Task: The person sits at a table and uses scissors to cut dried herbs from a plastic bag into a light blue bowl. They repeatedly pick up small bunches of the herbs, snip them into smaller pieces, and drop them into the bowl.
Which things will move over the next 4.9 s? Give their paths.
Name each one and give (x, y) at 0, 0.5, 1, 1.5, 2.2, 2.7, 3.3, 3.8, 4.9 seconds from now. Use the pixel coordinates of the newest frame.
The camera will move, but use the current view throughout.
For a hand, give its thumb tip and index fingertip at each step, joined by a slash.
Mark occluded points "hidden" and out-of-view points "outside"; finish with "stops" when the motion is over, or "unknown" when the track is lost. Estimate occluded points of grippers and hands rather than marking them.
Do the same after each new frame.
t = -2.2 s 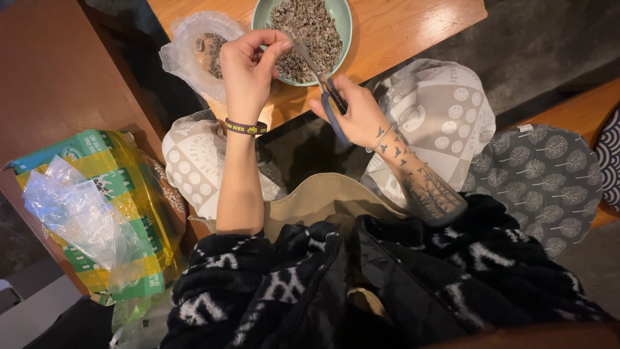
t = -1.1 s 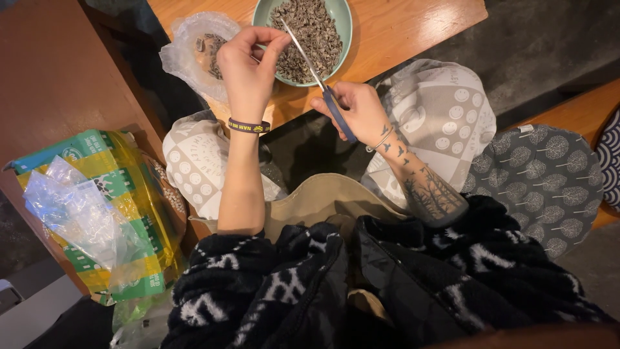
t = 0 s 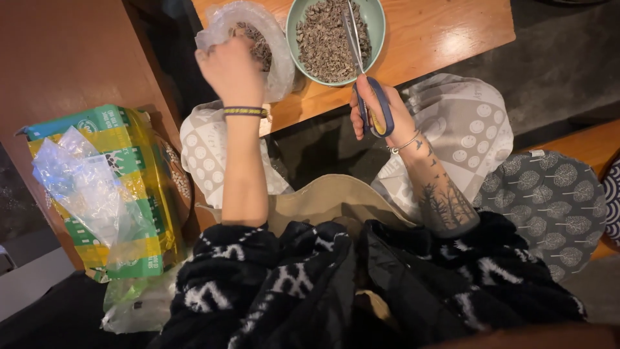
small bunch of dried herbs: hidden hidden hidden hidden hidden hidden (255, 45) (285, 25) (330, 36)
left hand: (257, 62)/(252, 57) (238, 47)/(248, 53) (263, 58)/(244, 35) (259, 47)/(253, 54) (251, 46)/(248, 37) (256, 58)/(256, 59) (258, 46)/(253, 49) (287, 28)/(279, 21) (331, 33)/(328, 39)
right hand: (356, 75)/(352, 105) (356, 78)/(351, 106) (355, 79)/(350, 107) (356, 79)/(352, 107) (355, 79)/(352, 108) (353, 82)/(351, 109) (355, 82)/(352, 108) (346, 96)/(351, 106) (344, 101)/(375, 106)

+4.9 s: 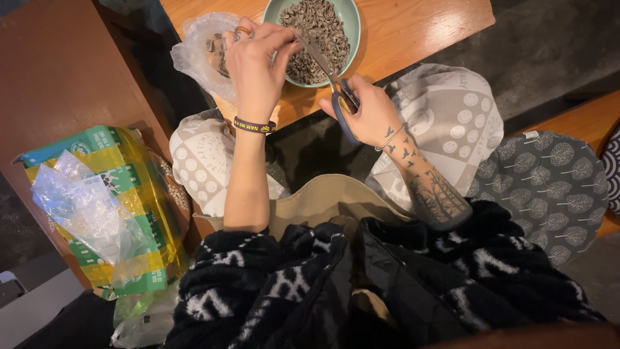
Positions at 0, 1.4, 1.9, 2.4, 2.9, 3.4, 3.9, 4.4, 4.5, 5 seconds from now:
small bunch of dried herbs: (299, 40) (292, 28) (300, 31) (299, 29) (298, 27) (299, 32) (303, 30) (298, 28) stops
left hand: (299, 37)/(298, 43) (295, 33)/(289, 28) (302, 37)/(299, 33) (304, 40)/(299, 29) stops
right hand: (322, 102)/(354, 105) (323, 96)/(345, 101) (318, 99)/(340, 103) (319, 99)/(346, 97) (319, 97)/(346, 102) stops

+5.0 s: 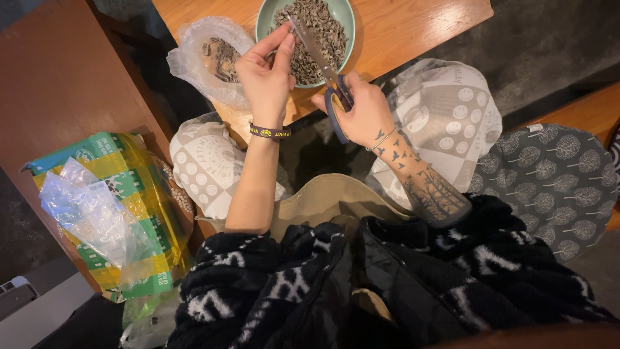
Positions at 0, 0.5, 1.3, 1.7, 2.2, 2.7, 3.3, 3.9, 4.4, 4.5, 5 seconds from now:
blue and yellow handled scissors: (327, 75) (327, 75) (334, 69) (332, 72) (330, 73) (329, 73) (321, 82) stops
small bunch of dried herbs: hidden hidden hidden hidden hidden (221, 63) (221, 39) (283, 43) (282, 44) (285, 44) (289, 32)
left hand: (293, 40)/(292, 29) (289, 42)/(245, 9) (310, 38)/(293, 47) (233, 73)/(225, 77) (208, 72)/(221, 73) (223, 64)/(220, 65) (224, 41)/(215, 35) (280, 45)/(278, 35) (279, 45)/(274, 36) (283, 44)/(278, 37) (289, 40)/(283, 32)
right hand: (314, 100)/(345, 100) (314, 100)/(351, 98) (328, 74)/(334, 102) (325, 78)/(330, 105) (324, 80)/(328, 106) (324, 81)/(328, 106) (312, 103)/(323, 108) (314, 106)/(325, 111) stops

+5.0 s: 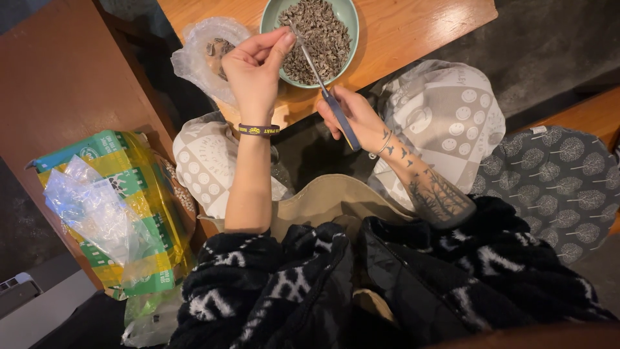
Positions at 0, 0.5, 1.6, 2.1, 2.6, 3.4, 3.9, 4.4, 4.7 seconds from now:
left hand: (292, 39)/(287, 31) (293, 36)/(286, 31) (295, 34)/(290, 24) (298, 38)/(290, 24) (301, 40)/(294, 27) (302, 44)/(300, 27) (297, 40)/(288, 27) (290, 34)/(248, 13) (290, 33)/(236, 19)
right hand: (315, 105)/(324, 112) (318, 97)/(329, 110) (314, 101)/(324, 107) (315, 96)/(331, 111) (314, 98)/(335, 111) (315, 99)/(348, 108) (312, 102)/(343, 104) (315, 99)/(338, 104) (312, 100)/(345, 101)

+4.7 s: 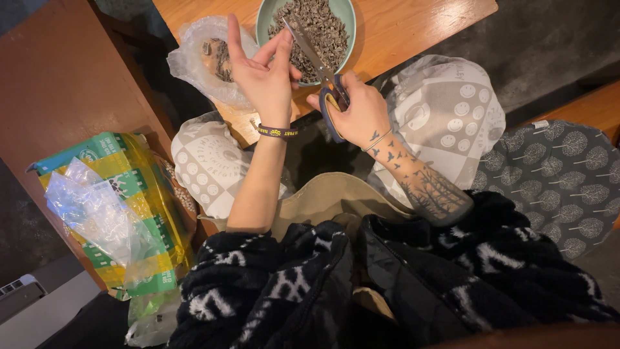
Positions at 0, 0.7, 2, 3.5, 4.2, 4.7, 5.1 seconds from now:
small bunch of dried herbs: hidden hidden hidden (281, 41) (277, 29) (283, 33) (274, 25)
left hand: (285, 31)/(230, 17) (304, 35)/(296, 34) (229, 58)/(233, 66) (285, 48)/(281, 44) (281, 38)/(275, 26) (287, 40)/(281, 32) (278, 35)/(270, 24)
right hand: (309, 99)/(342, 99) (325, 76)/(330, 101) (322, 77)/(327, 103) (309, 104)/(334, 100) (307, 106)/(332, 101) (309, 99)/(343, 101) (308, 102)/(337, 96)

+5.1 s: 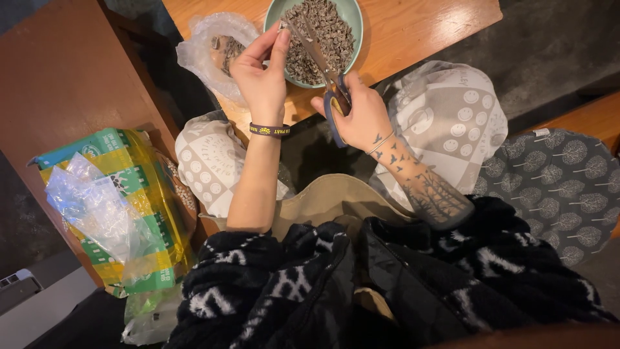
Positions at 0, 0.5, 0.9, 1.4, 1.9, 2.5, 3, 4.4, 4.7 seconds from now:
small bunch of dried herbs: (284, 25) (294, 34) (297, 33) (293, 37) (292, 38) (293, 31) (294, 40) (293, 30) (294, 36)
left hand: (288, 36)/(279, 24) (296, 42)/(293, 33) (298, 40)/(295, 28) (296, 46)/(291, 34) (295, 44)/(295, 36) (292, 41)/(294, 28) (294, 49)/(295, 39) (294, 38)/(290, 30) (296, 42)/(285, 33)
right hand: (315, 102)/(343, 97) (316, 98)/(352, 97) (317, 98)/(343, 109) (314, 101)/(349, 94) (314, 102)/(346, 98) (313, 101)/(337, 102) (312, 102)/(343, 100) (316, 100)/(335, 105) (314, 102)/(329, 102)

